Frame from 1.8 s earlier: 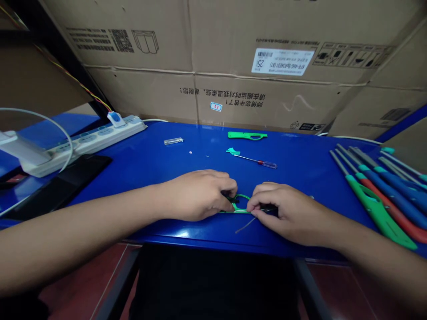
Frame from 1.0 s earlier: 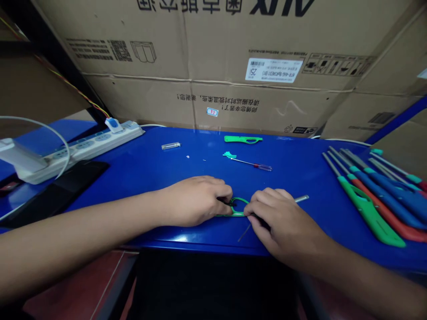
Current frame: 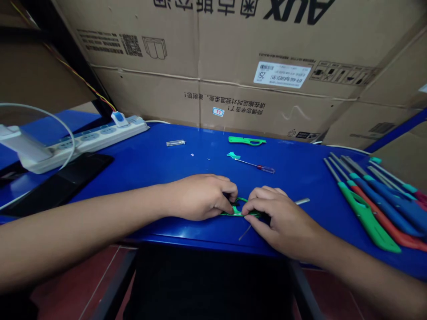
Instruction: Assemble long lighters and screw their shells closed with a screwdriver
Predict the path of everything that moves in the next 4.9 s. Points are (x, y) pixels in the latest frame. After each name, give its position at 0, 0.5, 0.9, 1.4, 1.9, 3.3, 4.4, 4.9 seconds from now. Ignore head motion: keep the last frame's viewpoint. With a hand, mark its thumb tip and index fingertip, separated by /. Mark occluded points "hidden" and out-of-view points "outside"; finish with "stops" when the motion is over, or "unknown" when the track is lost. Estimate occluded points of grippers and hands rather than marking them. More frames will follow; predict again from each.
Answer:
green lighter shell half: (230, 212) (233, 211) (235, 209) (236, 213) (236, 213) (248, 214) (258, 220) (257, 220)
metal lighter nozzle tube with wires: (296, 204) (282, 211) (283, 213) (283, 211) (285, 213) (283, 218) (287, 214) (288, 213)
left hand: (225, 210)/(235, 218) (223, 212)/(235, 219) (242, 217)/(243, 214) (243, 219)/(263, 215) (244, 221)/(265, 218) (252, 217)/(255, 218) (257, 220)/(258, 221) (253, 221)/(255, 222)
right hand: (248, 214)/(241, 217) (275, 210)/(260, 205) (272, 212)/(257, 208) (270, 207)/(253, 201) (270, 211)/(258, 214) (273, 219)/(266, 217) (281, 217)/(271, 214) (282, 217)/(276, 216)

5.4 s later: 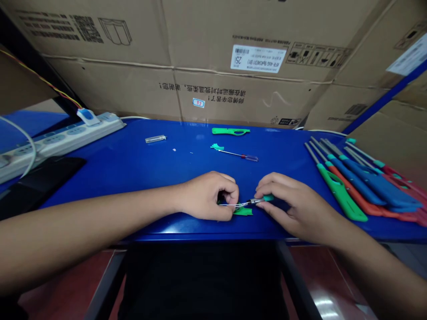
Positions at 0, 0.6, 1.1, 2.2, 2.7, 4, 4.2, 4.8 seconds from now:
green lighter shell half: (238, 212) (238, 211) (237, 208) (229, 219) (231, 223) (224, 219) (229, 221) (233, 222)
metal lighter nozzle tube with wires: (268, 198) (267, 197) (267, 197) (265, 199) (267, 201) (265, 209) (265, 208) (265, 212)
left hand: (230, 212)/(233, 212) (240, 206)/(240, 207) (235, 202)/(239, 200) (230, 210)/(231, 213) (229, 215)/(231, 216) (238, 201)/(238, 208) (236, 213)/(239, 212) (241, 220)/(240, 218)
right hand: (262, 203)/(256, 201) (260, 201)/(255, 198) (261, 202)/(254, 197) (257, 204)/(250, 201) (259, 203)/(253, 200) (259, 213)/(247, 209) (258, 213)/(245, 207) (257, 215)/(247, 213)

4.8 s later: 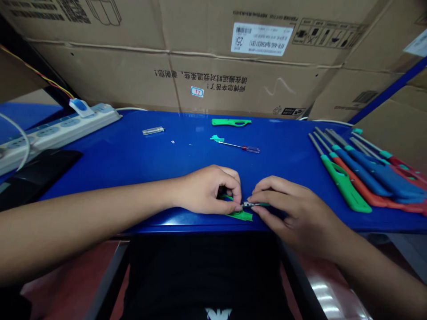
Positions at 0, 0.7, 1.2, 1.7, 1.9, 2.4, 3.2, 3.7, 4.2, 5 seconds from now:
green lighter shell half: (234, 214) (233, 214) (233, 213) (232, 203) (229, 205) (227, 205) (224, 198) (223, 197) (223, 197) (209, 209)
metal lighter nozzle tube with wires: (266, 204) (265, 203) (265, 202) (267, 215) (267, 216) (269, 204) (265, 191) (266, 190) (264, 192) (256, 196)
left hand: (241, 212)/(241, 210) (243, 209)/(243, 210) (242, 204)/(241, 211) (242, 208)/(244, 209) (236, 214)/(246, 209) (237, 212)/(244, 205) (236, 205)/(243, 193) (231, 202)/(239, 199) (231, 203)/(242, 195) (216, 203)/(226, 201)
right hand: (258, 207)/(248, 205) (257, 206)/(249, 203) (256, 206)/(241, 201) (255, 213)/(241, 210) (256, 216)/(243, 213) (252, 204)/(246, 207) (250, 195)/(249, 198) (248, 192)/(245, 195) (251, 193)/(250, 198) (241, 201)/(242, 204)

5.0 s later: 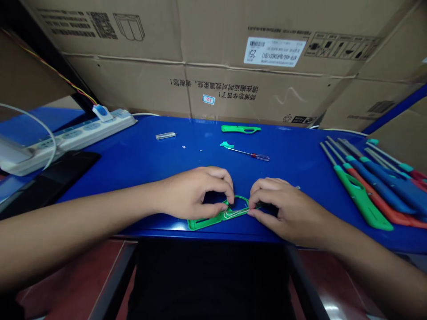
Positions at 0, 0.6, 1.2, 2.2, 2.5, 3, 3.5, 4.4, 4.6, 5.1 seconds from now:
green lighter shell half: (219, 216) (219, 211) (221, 208) (220, 206) (219, 209) (220, 209) (220, 210) (231, 208) (231, 209) (220, 211)
metal lighter nozzle tube with wires: (267, 205) (264, 204) (264, 204) (264, 206) (264, 206) (291, 195) stops
left hand: (226, 210)/(236, 209) (228, 221)/(235, 215) (229, 213)/(232, 211) (227, 214)/(230, 216) (226, 216)/(232, 218) stops
right hand: (251, 210)/(251, 213) (250, 210)/(245, 209) (249, 208)/(243, 209) (248, 211)/(241, 213) (246, 209)/(242, 215) (247, 211)/(239, 217) (245, 211)/(240, 214) stops

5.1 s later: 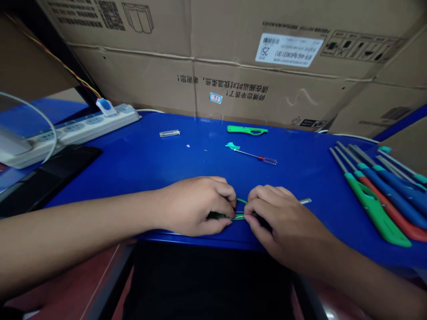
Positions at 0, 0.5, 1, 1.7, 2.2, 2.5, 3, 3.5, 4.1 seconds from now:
metal lighter nozzle tube with wires: (302, 202) (304, 204) (301, 202) (267, 213) (307, 202) (265, 208) (277, 219) stops
left hand: (230, 223)/(236, 226) (232, 226)/(241, 220) (222, 226)/(227, 224) (218, 209)/(224, 206) (218, 207)/(224, 208) (224, 209)/(223, 206) (226, 220)/(235, 221) stops
right hand: (249, 213)/(249, 220) (253, 219)/(247, 221) (252, 216)/(245, 220) (244, 212)/(233, 207) (234, 207)/(221, 211) (241, 204)/(227, 205) (261, 219)/(252, 221) stops

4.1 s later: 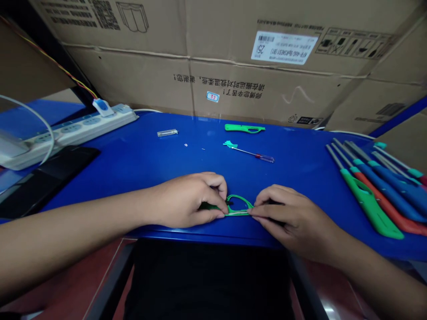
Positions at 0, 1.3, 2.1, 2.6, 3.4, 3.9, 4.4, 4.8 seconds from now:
green lighter shell half: (227, 211) (223, 207) (226, 208) (226, 206) (224, 206) (223, 205) stops
metal lighter nozzle tube with wires: (274, 212) (268, 209) (271, 207) (272, 206) (312, 208) hidden hidden hidden
left hand: (223, 217)/(233, 218) (223, 214)/(225, 214) (227, 204)/(228, 203) (223, 211)/(228, 213) stops
right hand: (259, 215)/(249, 218) (251, 210)/(249, 208) (260, 212)/(255, 213) (258, 211)/(253, 210) (253, 202)/(252, 209) (249, 213)/(246, 214) (248, 211)/(247, 213) (248, 213)/(244, 215)

